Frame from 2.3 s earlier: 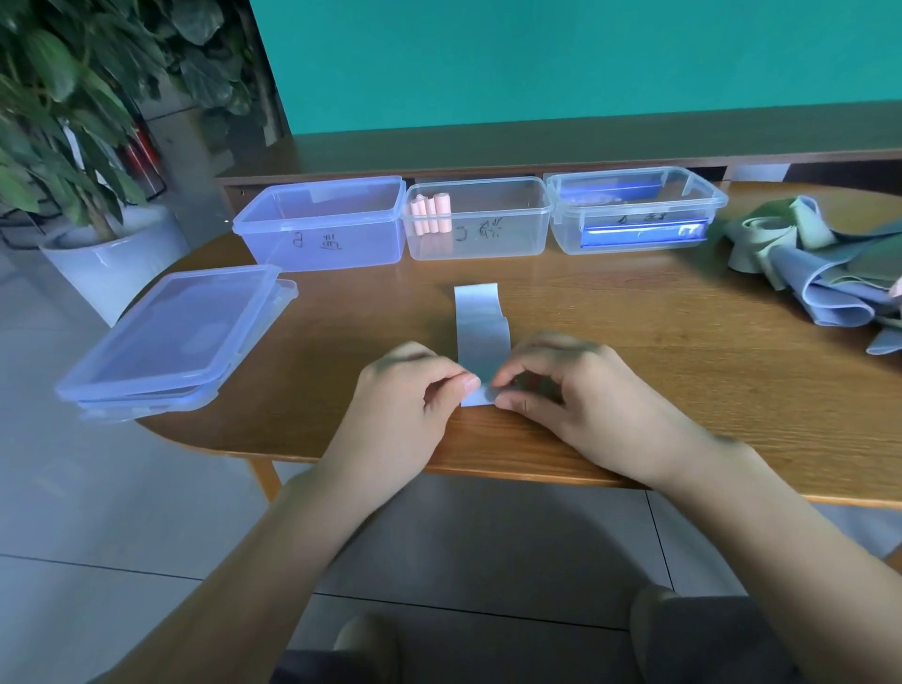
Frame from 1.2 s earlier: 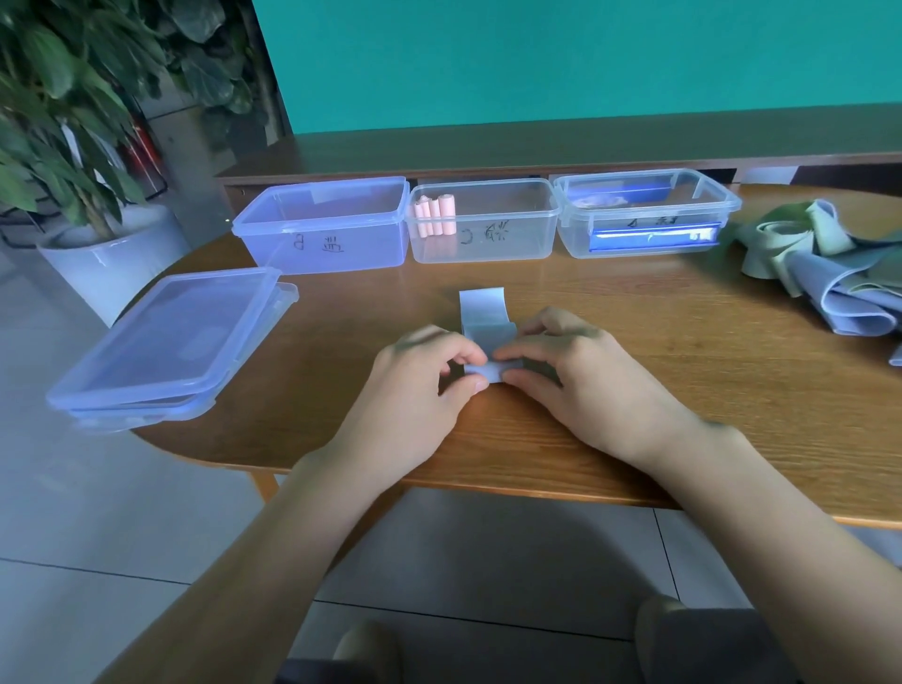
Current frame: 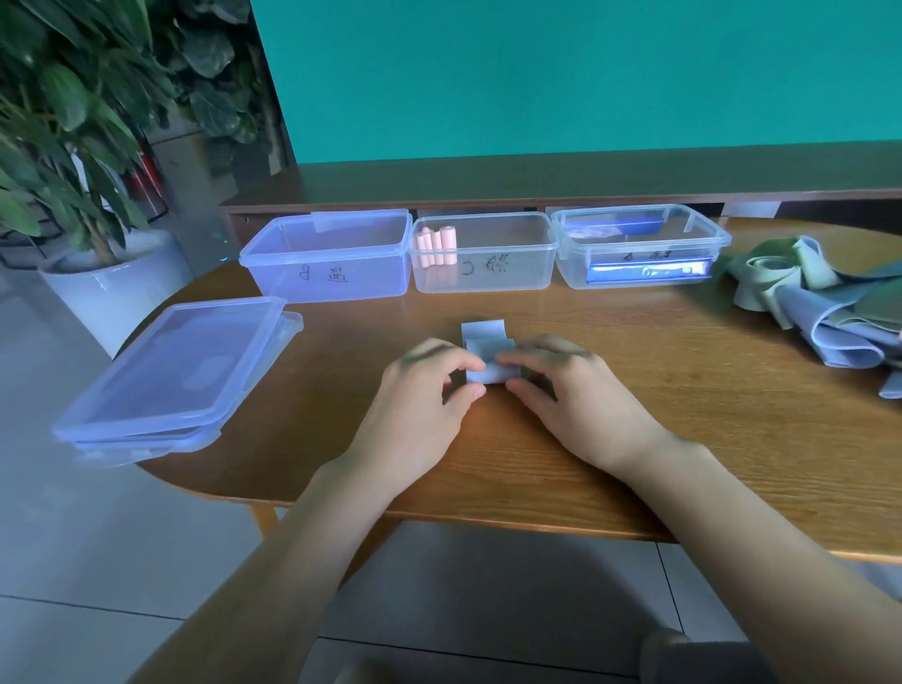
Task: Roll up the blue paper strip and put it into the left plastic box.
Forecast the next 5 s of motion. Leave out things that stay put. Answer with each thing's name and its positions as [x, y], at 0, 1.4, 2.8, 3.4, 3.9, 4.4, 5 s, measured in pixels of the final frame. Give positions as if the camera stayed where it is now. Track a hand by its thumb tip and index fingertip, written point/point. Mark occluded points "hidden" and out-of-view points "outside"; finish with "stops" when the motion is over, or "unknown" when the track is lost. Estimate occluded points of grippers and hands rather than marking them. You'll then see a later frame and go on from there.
light blue paper strip: [489, 360] [489, 333] [482, 301] [477, 285] [479, 271] [471, 177] [569, 153]
left hand: [475, 383]/[480, 365] [472, 344]/[473, 314] [480, 315]/[477, 296] [469, 291]/[472, 281] [472, 283]/[475, 269] [449, 234]/[442, 221] [518, 218]/[511, 200]
right hand: [513, 381]/[497, 358] [512, 350]/[491, 330] [491, 311]/[485, 285] [489, 296]/[487, 286] [498, 278]/[497, 276] [491, 189]/[496, 187] [574, 163]/[582, 174]

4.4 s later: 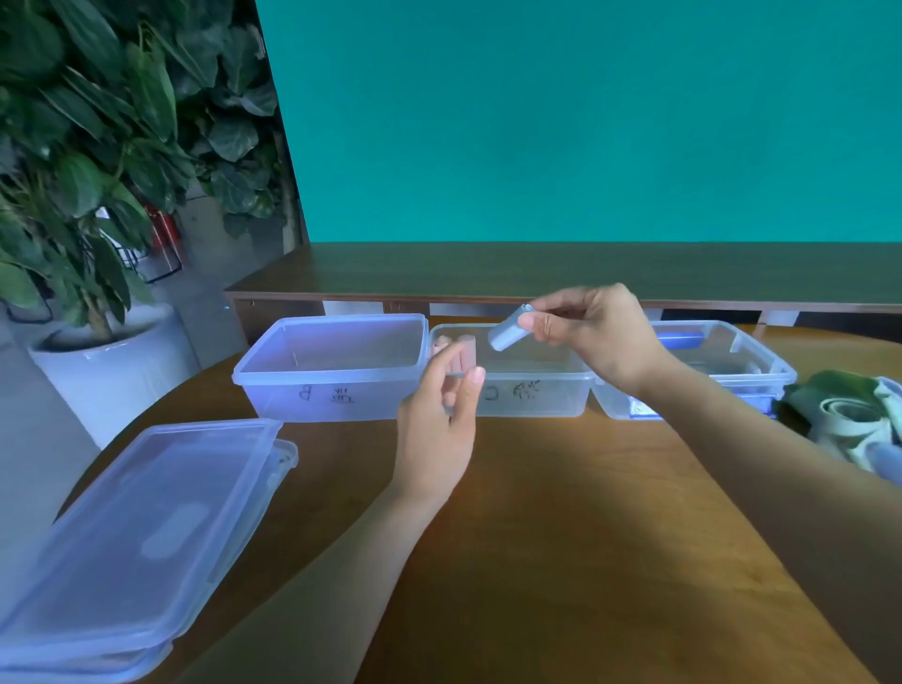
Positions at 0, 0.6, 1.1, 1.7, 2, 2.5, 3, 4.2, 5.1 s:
light blue paper strip: [510, 329] [614, 317] [368, 309] [297, 350] [289, 358] [287, 357] [288, 355] [298, 355] [298, 355]
light blue paper strip: [886, 463] [886, 463] [886, 463] [886, 463] [886, 463] [886, 463] [886, 463] [886, 463] [882, 500]
left hand: [475, 369]/[466, 347] [555, 353]/[545, 329] [304, 302]/[301, 287] [249, 342]/[260, 347] [248, 342]/[263, 351] [246, 339]/[263, 349] [247, 339]/[264, 345] [608, 448]/[614, 434] [889, 488]/[882, 474]
right hand: [524, 318]/[529, 315] [619, 295]/[628, 305] [374, 285]/[389, 295] [297, 334]/[311, 341] [282, 338]/[309, 345] [289, 341]/[306, 341] [294, 343]/[305, 343] [747, 499]/[751, 509] outside

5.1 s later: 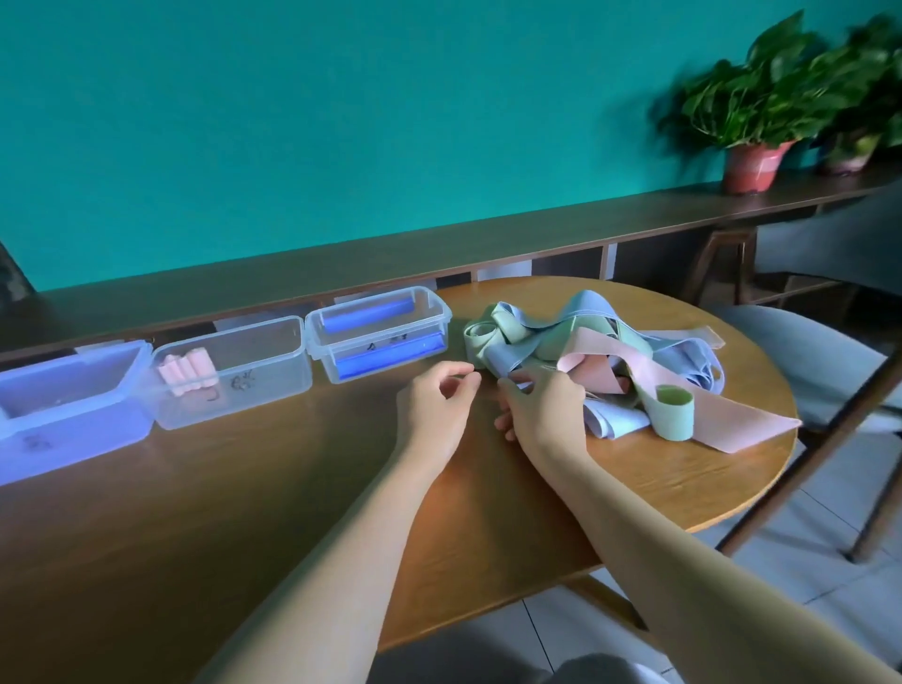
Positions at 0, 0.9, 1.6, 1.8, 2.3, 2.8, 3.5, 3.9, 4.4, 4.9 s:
light blue paper strip: [524, 384] [360, 372] [58, 636] outside outside outside [299, 560] [297, 514] [293, 502] [253, 511]
left hand: [474, 373]/[475, 365] [306, 364]/[275, 304] outside/[23, 373] outside outside [42, 404]/[52, 380] [247, 412]/[247, 401] [236, 396]/[226, 389] [245, 407]/[222, 388] [227, 529]/[230, 501]
right hand: [515, 378]/[507, 378] [367, 293]/[365, 316] [112, 315]/[207, 385] outside outside [139, 548]/[158, 533] [267, 422]/[278, 427] [266, 394]/[281, 399] [278, 398]/[287, 397] [276, 534]/[272, 520]

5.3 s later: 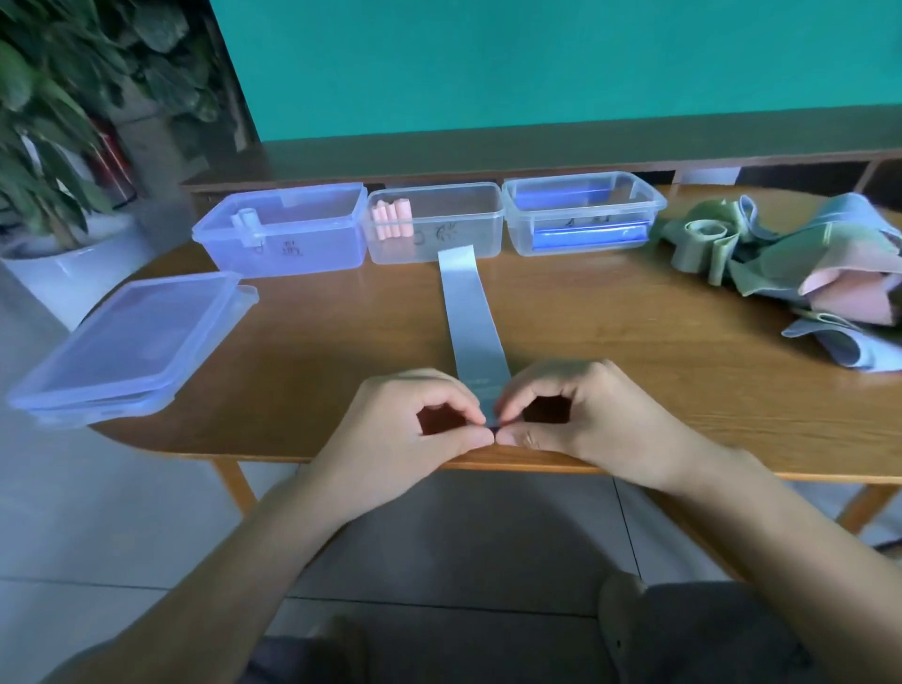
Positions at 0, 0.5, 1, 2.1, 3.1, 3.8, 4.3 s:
light blue paper strip: [475, 336] [473, 333] [473, 332] [471, 328] [470, 324] [468, 319] [469, 314]
left hand: [487, 434]/[483, 421] [484, 418]/[478, 419] [476, 399]/[465, 402] [479, 395]/[473, 403] [480, 389]/[485, 386] [483, 382]/[479, 376] [480, 379]/[479, 372]
right hand: [502, 438]/[502, 423] [503, 429]/[506, 417] [502, 408]/[522, 412] [505, 406]/[510, 409] [502, 401]/[502, 397] [501, 390]/[499, 382] [503, 371]/[496, 377]

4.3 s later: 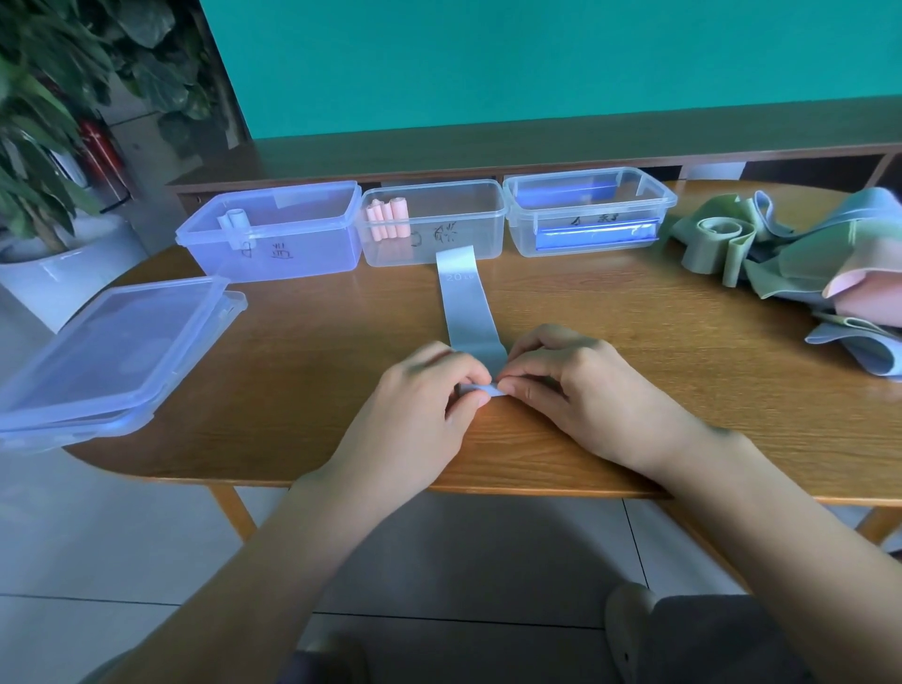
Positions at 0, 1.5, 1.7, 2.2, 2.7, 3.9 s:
light blue paper strip: [471, 322] [468, 315] [470, 335] [473, 349] [471, 342] [469, 329]
left hand: [483, 392]/[482, 383] [472, 368]/[471, 356] [471, 386]/[466, 381] [477, 405]/[469, 392] [470, 399]/[471, 372] [467, 367]/[472, 338]
right hand: [508, 383]/[501, 388] [501, 366]/[491, 359] [503, 387]/[495, 380] [505, 393]/[504, 396] [498, 391]/[493, 382] [495, 372]/[484, 353]

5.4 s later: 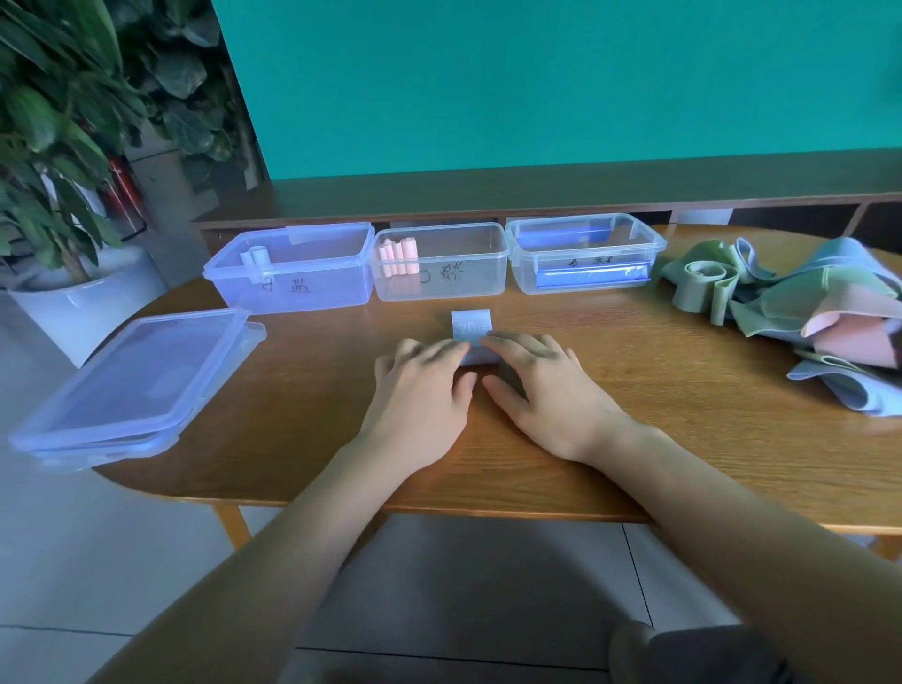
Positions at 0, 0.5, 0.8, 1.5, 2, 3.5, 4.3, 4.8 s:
light blue paper strip: [475, 340] [474, 334] [475, 330] [476, 321] [475, 315] [386, 258] [283, 261] [282, 264]
left hand: [468, 367]/[470, 345] [459, 347]/[467, 329] [456, 342]/[464, 322] [454, 332]/[469, 310] [459, 323]/[476, 302] [362, 250]/[370, 250] [213, 249]/[227, 256] [215, 246]/[226, 257]
right hand: [490, 379]/[480, 338] [497, 358]/[484, 333] [494, 354]/[479, 339] [494, 337]/[478, 328] [491, 324]/[476, 313] [409, 251]/[399, 259] [280, 242]/[298, 251] [273, 247]/[296, 257]

